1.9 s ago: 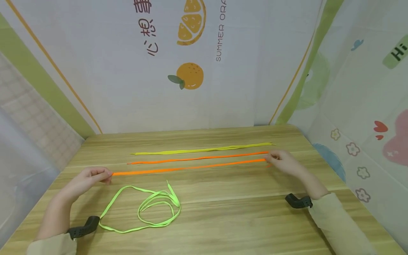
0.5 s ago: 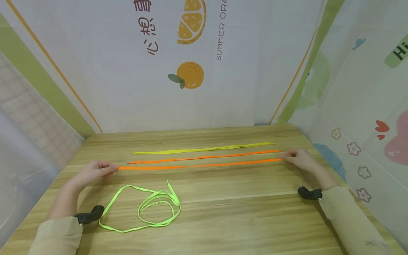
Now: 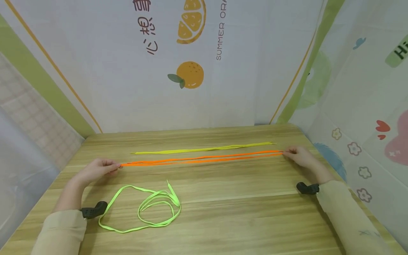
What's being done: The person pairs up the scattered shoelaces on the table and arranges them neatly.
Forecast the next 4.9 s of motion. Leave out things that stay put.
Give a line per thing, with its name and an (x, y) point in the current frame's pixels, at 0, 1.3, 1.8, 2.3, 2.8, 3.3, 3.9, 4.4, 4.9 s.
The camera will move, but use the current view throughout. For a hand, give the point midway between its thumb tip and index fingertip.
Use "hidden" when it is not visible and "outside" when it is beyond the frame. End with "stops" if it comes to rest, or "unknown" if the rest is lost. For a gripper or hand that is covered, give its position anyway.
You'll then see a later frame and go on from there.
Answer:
left hand: (116, 169) (123, 163) (124, 163) (124, 164) (124, 165) (121, 165) (122, 165) (126, 172) (129, 178)
right hand: (281, 155) (279, 150) (279, 150) (279, 150) (279, 150) (279, 149) (271, 146) (260, 150) (246, 157)

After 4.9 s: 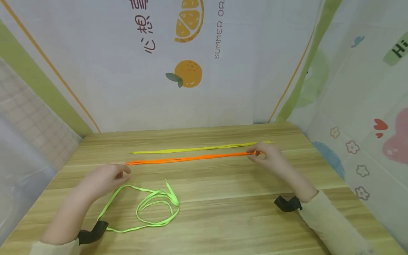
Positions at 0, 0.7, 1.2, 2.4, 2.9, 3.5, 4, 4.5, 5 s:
neon green shoelace: (157, 194) (157, 194) (157, 194) (158, 193) (158, 194) (158, 196) (159, 198) (161, 204) (162, 201)
left hand: (127, 178) (134, 192) (137, 207) (137, 221) (137, 221) (138, 220) (138, 214) (140, 207) (143, 203)
right hand: (244, 156) (218, 178) (200, 193) (170, 218) (174, 219) (175, 218) (173, 215) (175, 207) (177, 201)

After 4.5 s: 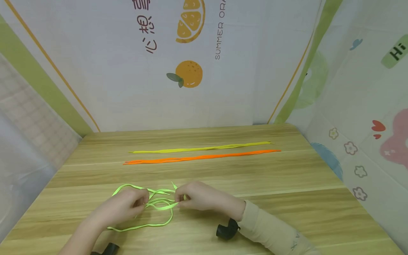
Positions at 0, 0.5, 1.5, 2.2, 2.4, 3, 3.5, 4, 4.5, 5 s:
neon green shoelace: (161, 204) (161, 201) (164, 191) (175, 179) (177, 177) (185, 171) (193, 170) (194, 168) stops
left hand: (140, 206) (143, 202) (142, 198) (144, 186) (141, 184) (132, 182) (126, 181) (122, 180) (118, 179) (117, 176)
right hand: (175, 207) (178, 201) (202, 186) (227, 173) (230, 171) (247, 162) (255, 161) (260, 160) (265, 158) (268, 157)

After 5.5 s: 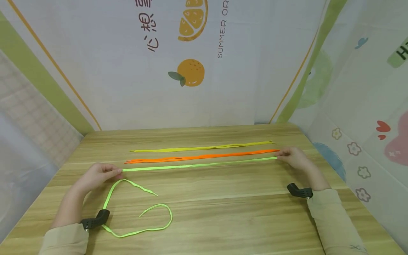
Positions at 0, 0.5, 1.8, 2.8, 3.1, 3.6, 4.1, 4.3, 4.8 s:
right hand: (273, 157) (276, 158) (280, 161) (280, 160) (280, 160) (279, 159) (279, 157) (277, 155) (261, 154)

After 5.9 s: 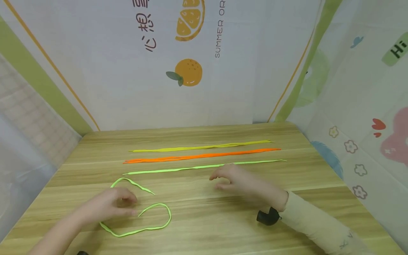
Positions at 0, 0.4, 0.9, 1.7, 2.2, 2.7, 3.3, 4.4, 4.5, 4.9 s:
neon green shoelace: (106, 229) (106, 229) (106, 229) (106, 203) (102, 211) (101, 211) (106, 203) (149, 191) (149, 190) (151, 184)
left hand: (133, 209) (134, 223) (138, 228) (139, 227) (140, 227) (139, 228) (138, 222) (140, 197) (139, 195) (141, 190)
right hand: (209, 185) (198, 199) (181, 212) (168, 221) (168, 222) (171, 220) (172, 210) (180, 190) (180, 188) (187, 180)

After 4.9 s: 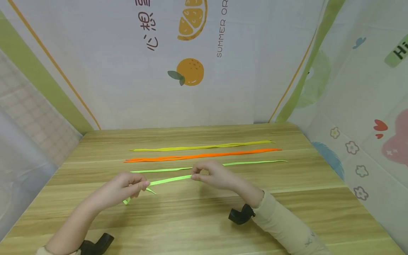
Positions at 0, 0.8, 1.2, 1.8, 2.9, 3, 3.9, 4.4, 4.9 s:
neon green shoelace: (152, 183) (151, 176) (161, 171) (167, 172) (188, 169) (190, 169) (199, 167) (201, 166) (202, 167)
left hand: (143, 190) (137, 183) (133, 179) (129, 184) (119, 182) (118, 182) (118, 179) (115, 176) (114, 175)
right hand: (189, 180) (209, 168) (218, 166) (229, 164) (258, 161) (260, 160) (275, 159) (279, 160) (282, 161)

